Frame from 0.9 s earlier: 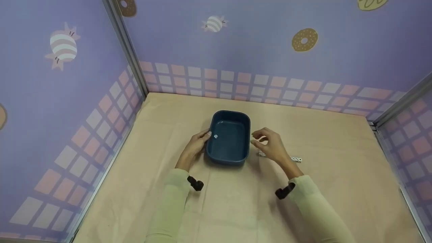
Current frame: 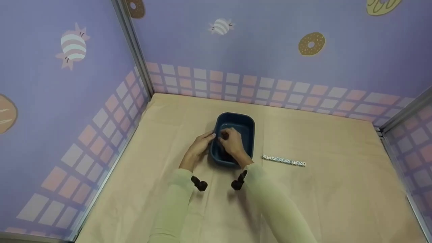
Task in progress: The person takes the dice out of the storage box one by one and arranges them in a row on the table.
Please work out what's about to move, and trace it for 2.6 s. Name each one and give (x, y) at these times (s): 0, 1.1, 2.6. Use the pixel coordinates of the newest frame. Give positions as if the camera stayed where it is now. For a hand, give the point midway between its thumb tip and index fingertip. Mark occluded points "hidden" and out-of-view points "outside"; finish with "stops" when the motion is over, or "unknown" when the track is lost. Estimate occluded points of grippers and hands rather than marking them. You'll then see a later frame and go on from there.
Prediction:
small white die: hidden (231, 142) (308, 165)
right hand: (217, 132) (228, 138) (304, 162)

